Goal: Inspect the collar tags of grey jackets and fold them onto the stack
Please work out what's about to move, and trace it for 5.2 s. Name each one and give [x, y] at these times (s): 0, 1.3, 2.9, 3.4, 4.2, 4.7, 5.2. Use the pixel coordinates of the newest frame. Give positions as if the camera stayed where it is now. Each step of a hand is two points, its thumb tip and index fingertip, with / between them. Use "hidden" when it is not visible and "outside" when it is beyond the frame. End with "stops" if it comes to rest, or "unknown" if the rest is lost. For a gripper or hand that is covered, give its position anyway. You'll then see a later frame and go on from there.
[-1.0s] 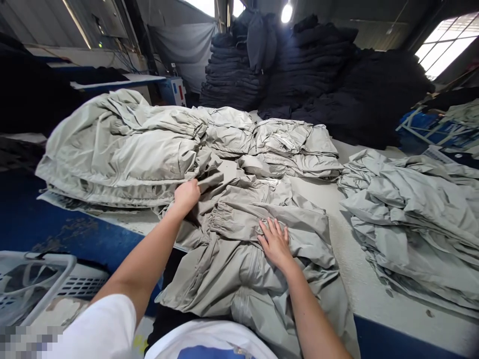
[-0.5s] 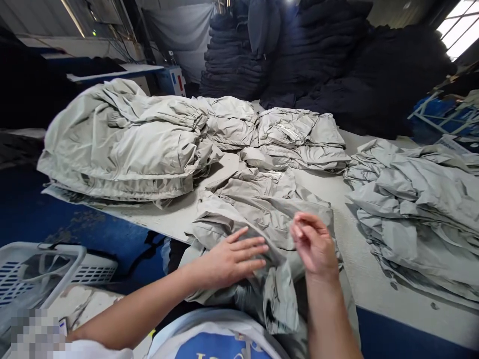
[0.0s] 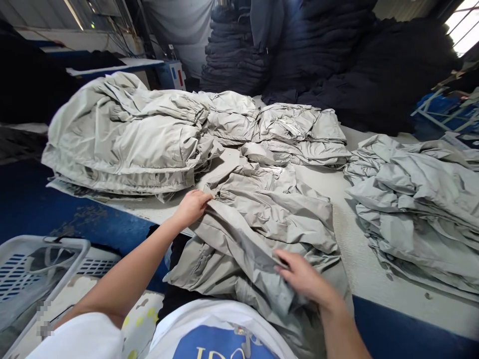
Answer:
grey jacket: [258, 244] [267, 217] [235, 104] [114, 7] [166, 135] [159, 131] [137, 120]
left hand: [206, 203]/[215, 200] [156, 248]/[169, 242] [205, 93]/[209, 84] outside [160, 96]/[159, 96] [156, 92]/[157, 95] [219, 128]/[231, 121]
right hand: [278, 262]/[267, 249] [279, 208]/[279, 202] unknown

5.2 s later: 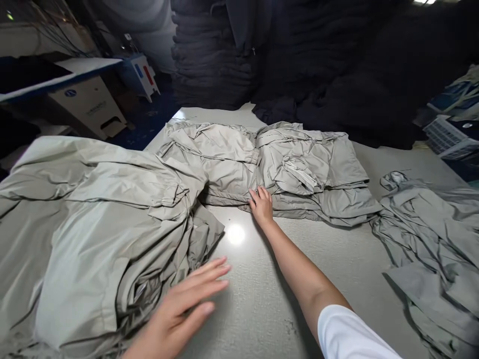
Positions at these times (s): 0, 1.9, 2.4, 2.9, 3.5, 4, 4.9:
left hand: [209, 307]/[227, 288] outside/[276, 346] outside outside outside outside outside/[289, 343]

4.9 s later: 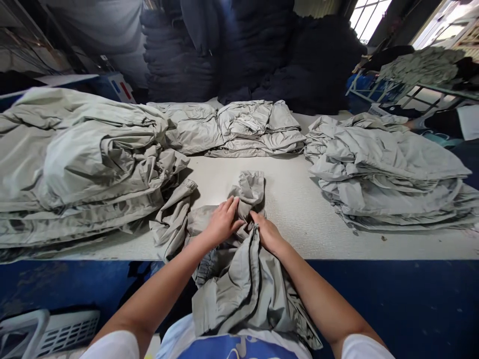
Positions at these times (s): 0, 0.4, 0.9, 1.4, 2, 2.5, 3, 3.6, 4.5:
grey hooded zip jacket: [236, 254] [243, 238] [241, 243] [243, 251] [243, 260] [244, 255] [240, 254] [243, 254] [240, 235]
left hand: [240, 219]/[240, 204] [218, 188]/[218, 183] [223, 223]/[226, 210] [222, 220]/[221, 202] [233, 268]/[245, 256] [242, 228]/[245, 212] [235, 229]/[233, 212] [239, 203]/[233, 189] [237, 192]/[240, 192]
right hand: [251, 228]/[246, 217] [283, 195]/[275, 184] unknown

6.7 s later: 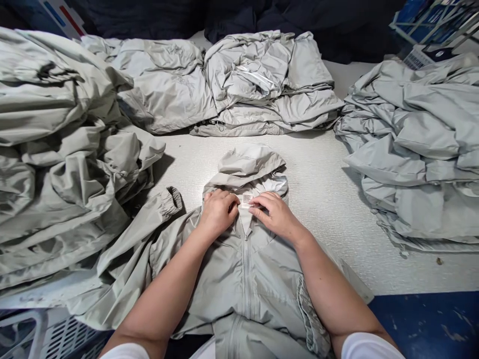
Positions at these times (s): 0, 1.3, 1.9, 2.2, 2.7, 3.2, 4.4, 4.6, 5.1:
left hand: [236, 204]/[239, 205] [236, 211]/[239, 190] [240, 217]/[240, 190] [239, 224]/[239, 191] [240, 210]/[234, 219] [246, 213]/[236, 225] [248, 211]/[240, 219] [239, 209]/[236, 205] [237, 214]/[228, 213]
right hand: [248, 209]/[249, 209] [251, 212]/[245, 214] [255, 219]/[247, 221] [252, 223]/[251, 221] [249, 224]/[246, 219] [250, 217]/[248, 220] [248, 215]/[256, 220] [250, 217]/[258, 222] [248, 220]/[257, 222]

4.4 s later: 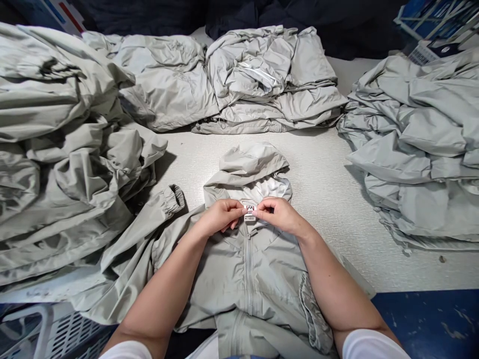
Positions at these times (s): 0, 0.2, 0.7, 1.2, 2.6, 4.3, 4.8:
grey hooded zip jacket: [247, 274] [248, 275] [249, 275] [250, 277] [250, 270] [260, 298] [255, 265]
left hand: [250, 208]/[242, 216] [241, 207]/[237, 203] [240, 212]/[230, 211] [245, 201]/[239, 201] [251, 220]/[251, 203] [180, 243]/[223, 215] [192, 256]/[190, 221]
right hand: [250, 212]/[258, 217] [252, 214]/[260, 220] [250, 218]/[259, 219] [265, 207]/[260, 209] [258, 188]/[259, 192] unknown

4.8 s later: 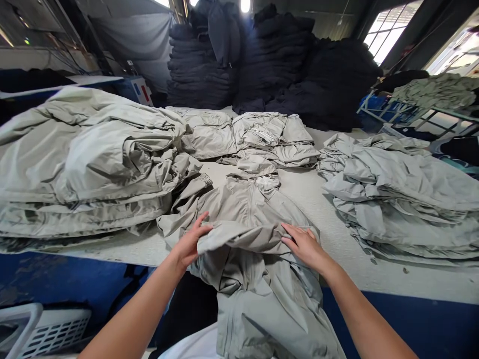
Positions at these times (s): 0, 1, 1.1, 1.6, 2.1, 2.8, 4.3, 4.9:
grey hooded zip jacket: [253, 249] [255, 251] [253, 252] [250, 246] [251, 254] [255, 253] [256, 244] [283, 195]
left hand: [215, 225]/[211, 213] [219, 226]/[211, 206] [221, 230]/[219, 210] [208, 198]/[207, 192] [234, 272]/[249, 249] [215, 243]/[213, 226] [225, 216]/[223, 209] [240, 162]/[247, 162]
right hand: [284, 237]/[278, 225] [290, 226]/[286, 214] [277, 236]/[273, 222] [271, 242]/[268, 227] [276, 232]/[262, 209] [283, 253]/[280, 235] [290, 224]/[287, 213] [366, 181]/[353, 168]

